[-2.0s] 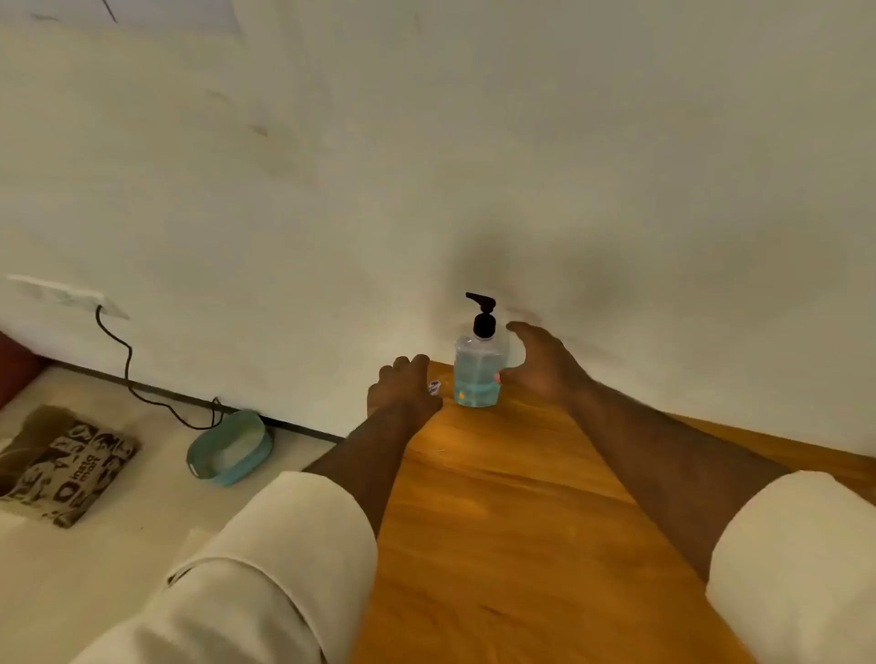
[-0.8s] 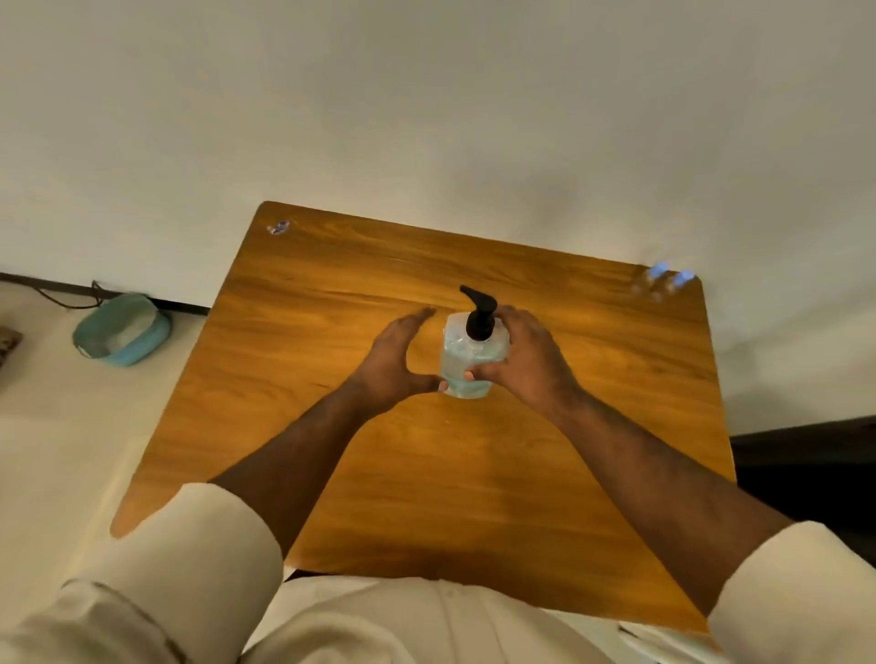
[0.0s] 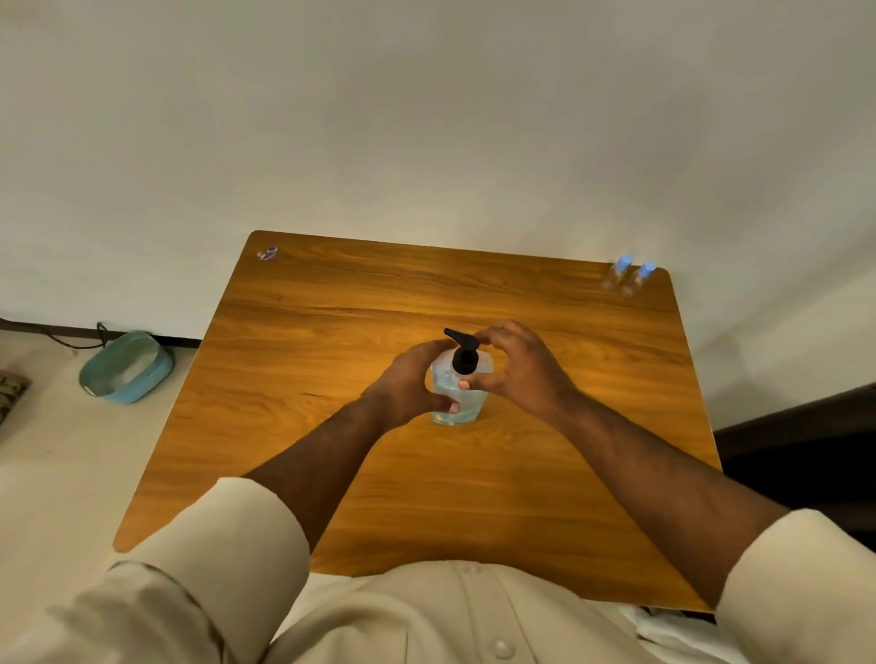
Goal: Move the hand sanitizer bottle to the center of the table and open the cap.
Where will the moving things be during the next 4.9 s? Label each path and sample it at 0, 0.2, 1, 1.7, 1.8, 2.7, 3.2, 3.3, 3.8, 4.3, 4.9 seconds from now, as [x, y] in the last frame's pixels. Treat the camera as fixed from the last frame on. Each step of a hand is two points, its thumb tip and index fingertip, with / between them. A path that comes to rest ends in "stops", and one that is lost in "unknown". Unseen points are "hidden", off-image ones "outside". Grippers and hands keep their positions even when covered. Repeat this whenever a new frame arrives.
black pump cap with tube: [464, 352] [462, 353] [466, 353] [468, 353] [468, 351] [468, 342] [464, 345] [463, 345] [472, 317] [487, 294] [495, 286]
right hand: [458, 385]/[470, 339] [450, 381]/[458, 357] [458, 375]/[459, 338] [448, 380]/[461, 332] [456, 372]/[464, 327] [451, 365]/[475, 309] [443, 370]/[451, 331] [446, 366]/[449, 344] [461, 312]/[467, 305] [479, 282]/[485, 273] [487, 270]/[493, 255]

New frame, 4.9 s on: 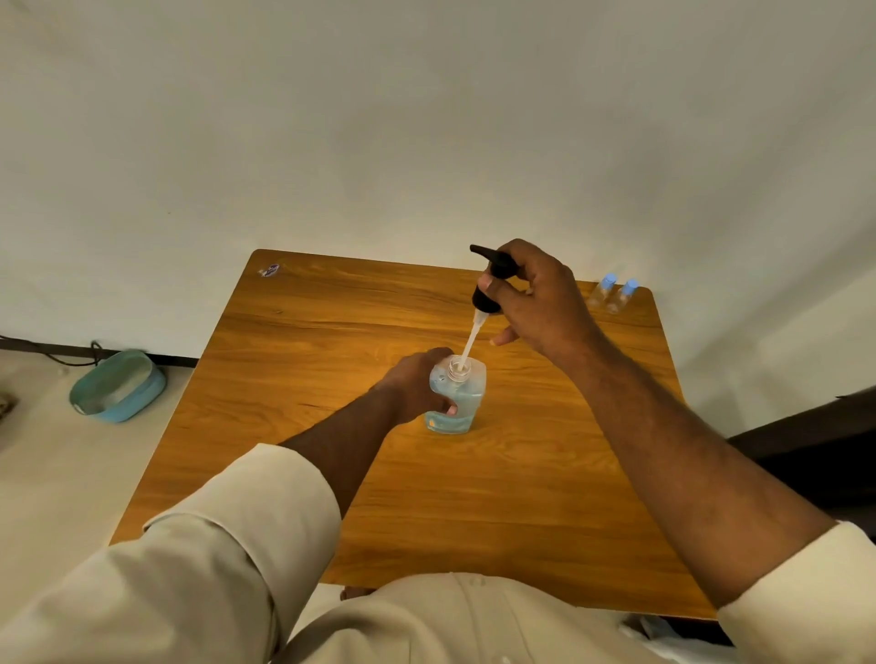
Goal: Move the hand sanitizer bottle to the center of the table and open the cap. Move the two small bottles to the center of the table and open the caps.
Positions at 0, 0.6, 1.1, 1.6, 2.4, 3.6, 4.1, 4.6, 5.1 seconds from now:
black pump cap with tube: [489, 290] [502, 279] [497, 269] [350, 347] [342, 408] [348, 391] stops
small clear bottle: [617, 301] [617, 301] [617, 301] [617, 301] [617, 301] [617, 301] [617, 301] [630, 305] [608, 390]
small blue cap: [628, 288] [628, 288] [628, 288] [628, 288] [628, 288] [628, 288] [628, 288] [641, 292] [630, 372]
left hand: [455, 412]/[453, 354] [454, 413]/[451, 353] [453, 409]/[450, 350] [347, 413]/[338, 352] [288, 441]/[296, 385] [575, 316]/[571, 269] [597, 355]/[578, 315] [614, 354]/[585, 319] [624, 400]/[612, 384]
right hand: [481, 276]/[487, 262] [495, 264]/[502, 254] [492, 251]/[498, 237] [343, 348]/[326, 332] [347, 409]/[333, 407] [657, 295]/[636, 283] [652, 306]/[638, 282] [636, 296]/[642, 297] [615, 381]/[630, 372]

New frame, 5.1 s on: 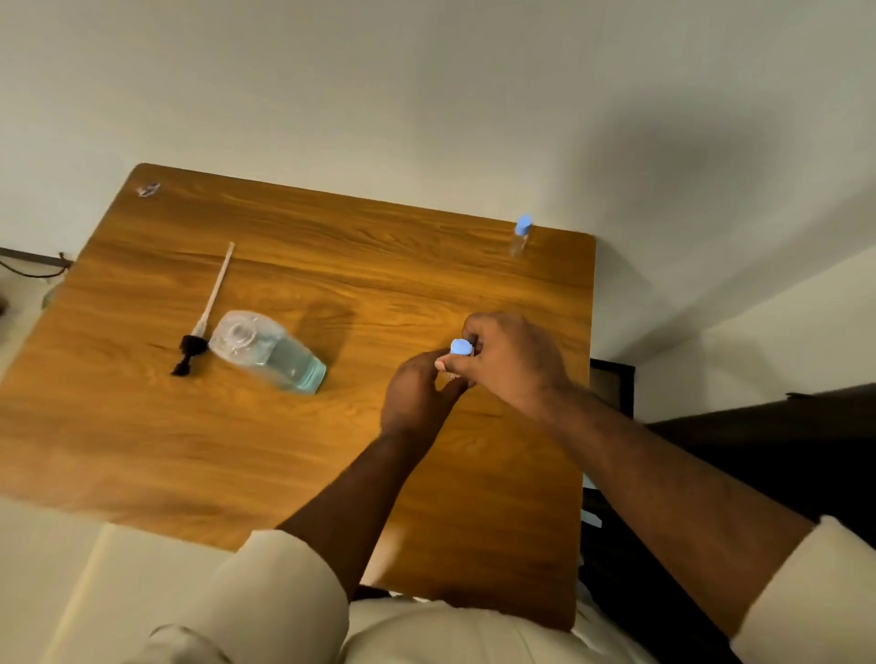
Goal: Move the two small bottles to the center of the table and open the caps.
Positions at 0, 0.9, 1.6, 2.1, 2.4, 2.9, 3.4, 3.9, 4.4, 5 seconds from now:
small clear bottle: [453, 364] [371, 416] [385, 406] [388, 400] [387, 387] [405, 388] stops
small blue cap: [461, 348] hidden [394, 392] [429, 370] [449, 357] [437, 396] stops
small clear bottle: [517, 244] [517, 244] [517, 244] [517, 244] [517, 244] [517, 244] [517, 244] [517, 244] [511, 247] [373, 355]
small blue cap: [523, 224] [523, 224] [523, 224] [523, 224] [523, 224] [523, 224] [523, 224] [523, 224] [518, 236] [383, 348]
left hand: [469, 378]/[462, 357] [376, 438]/[368, 415] [382, 426]/[383, 405] [383, 420]/[398, 383] [395, 410]/[396, 381] [407, 399]/[410, 380] [431, 345]/[412, 302] [457, 317]/[458, 271] [456, 307]/[446, 260] [386, 386]/[385, 364]
right hand: [436, 357]/[467, 347] [336, 392]/[383, 412] [353, 437]/[355, 355] [405, 408]/[367, 388] [447, 368]/[438, 349] [436, 406]/[430, 387] [466, 417]/[476, 360] [519, 265]/[520, 252] [518, 231]/[516, 222] [362, 358]/[368, 339]

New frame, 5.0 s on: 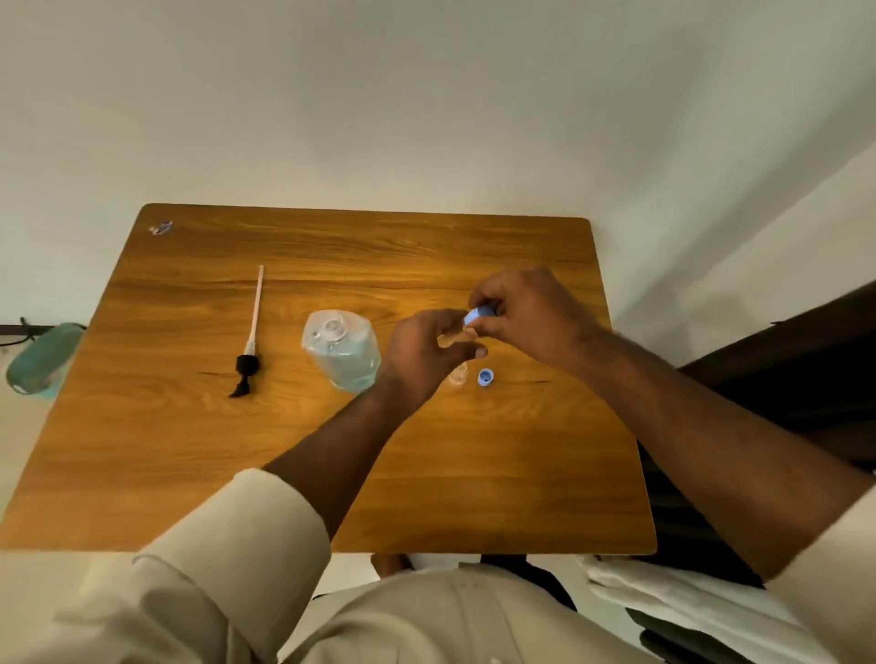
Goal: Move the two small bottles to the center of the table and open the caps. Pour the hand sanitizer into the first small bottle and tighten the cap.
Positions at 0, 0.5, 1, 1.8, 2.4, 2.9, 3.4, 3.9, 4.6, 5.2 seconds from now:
clear hand sanitizer bottle: [342, 350] [342, 350] [342, 350] [342, 350] [342, 350] [342, 350] [342, 350] [342, 350] [332, 356] [338, 301]
small clear bottle: [458, 330] [452, 419] [462, 412] [447, 388] [453, 396] [453, 392] [453, 392] [443, 399] [265, 362] [280, 331]
small blue cap: [478, 316] [454, 413] [472, 401] [514, 368] [494, 398] stops
left hand: [485, 350]/[480, 331] [463, 450]/[459, 430] [476, 437]/[448, 432] [462, 408]/[459, 380] [464, 407]/[457, 384] [465, 413]/[450, 374] [431, 422]/[397, 380] [456, 406]/[440, 387] [274, 369]/[267, 343] [282, 347]/[285, 301]
right hand: [468, 324]/[467, 308] [473, 423]/[463, 435] [470, 426]/[433, 384] [500, 374]/[507, 354] [486, 403]/[491, 387] [483, 420]/[513, 388] [459, 407]/[484, 357] [472, 401]/[490, 353] [314, 374]/[357, 313] [313, 334]/[351, 265]

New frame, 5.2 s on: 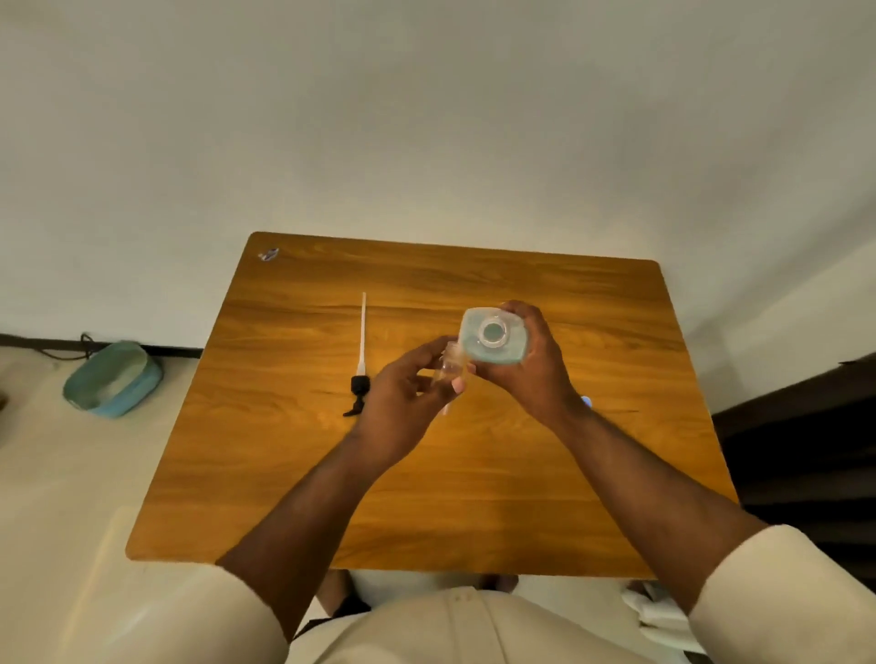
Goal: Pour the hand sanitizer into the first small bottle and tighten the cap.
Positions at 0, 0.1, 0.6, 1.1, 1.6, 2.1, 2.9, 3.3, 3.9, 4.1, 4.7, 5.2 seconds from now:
clear hand sanitizer bottle: [493, 337] [507, 320] [524, 246] [512, 211] [520, 195] [528, 178] [534, 164] [533, 159] [534, 157] [533, 156] [529, 155] [528, 145]
small clear bottle: [450, 363] [460, 353] [475, 319] [457, 298] [463, 294] [469, 288] [477, 280] [476, 279] [475, 279] [474, 278] [470, 271] [469, 261]
left hand: [460, 376]/[455, 336] [472, 371]/[465, 324] [491, 340]/[483, 280] [472, 320]/[463, 256] [476, 317]/[467, 255] [483, 303]/[476, 245] [489, 294]/[484, 238] [487, 292]/[480, 234] [488, 296]/[482, 233] [489, 294]/[481, 235] [482, 287]/[475, 225] [482, 274]/[478, 213]
right hand: [467, 366]/[500, 305] [480, 350]/[514, 285] [489, 285]/[522, 214] [476, 261]/[503, 183] [484, 250]/[506, 177] [494, 237]/[515, 165] [501, 223]/[524, 147] [498, 219]/[522, 145] [500, 219]/[522, 144] [496, 219]/[521, 144] [493, 216]/[517, 140] [491, 208]/[518, 129]

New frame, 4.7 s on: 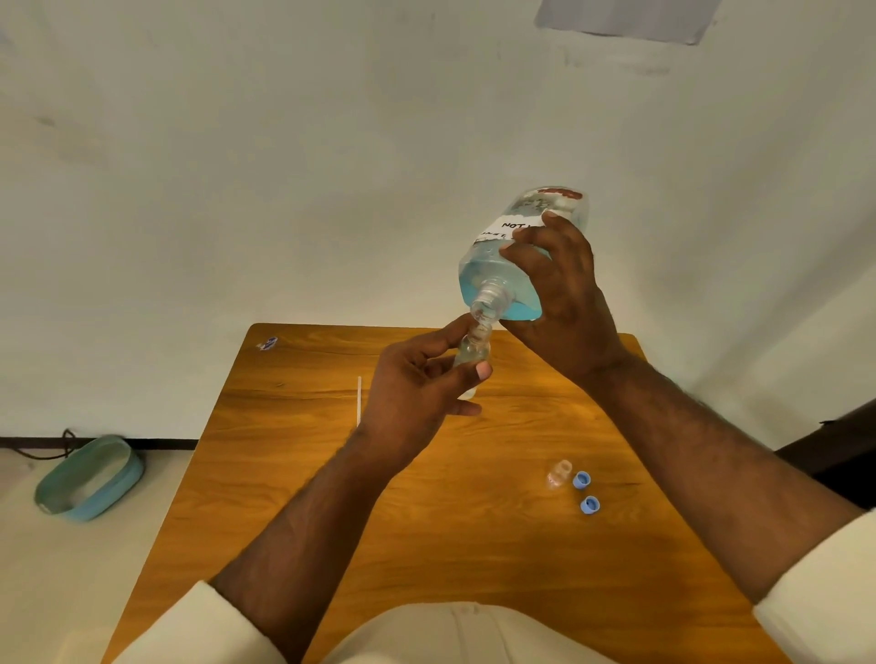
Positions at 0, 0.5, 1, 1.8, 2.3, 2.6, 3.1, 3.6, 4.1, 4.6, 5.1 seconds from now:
clear hand sanitizer bottle: [519, 253] [518, 246] [521, 240] [510, 292] [485, 398] [478, 431] [491, 449] stops
small clear bottle: [474, 353] [472, 345] [473, 341] [473, 361] [465, 396] [471, 404] [505, 419] [580, 451] [592, 449] [587, 448] [581, 453]
small blue cap: [590, 505] [590, 505] [590, 505] [590, 505] [590, 505] [590, 505] [590, 505] [590, 505] [605, 493] [624, 427] [605, 439]
left hand: [485, 369]/[476, 313] [485, 357]/[479, 304] [489, 354]/[479, 302] [484, 372]/[481, 329] [476, 408]/[470, 376] [479, 420]/[474, 387] [513, 436]/[508, 405] [593, 466]/[583, 437] [605, 464]/[590, 436] [603, 466]/[591, 424] [599, 472]/[588, 417]
right hand: [490, 302]/[508, 242] [488, 296]/[508, 233] [492, 291]/[511, 227] [478, 325]/[520, 256] [455, 417]/[478, 370] [446, 448]/[467, 402] [468, 470]/[484, 401] [595, 505]/[601, 496] [600, 500]/[594, 475] [618, 442]/[620, 401] [602, 450]/[586, 416]

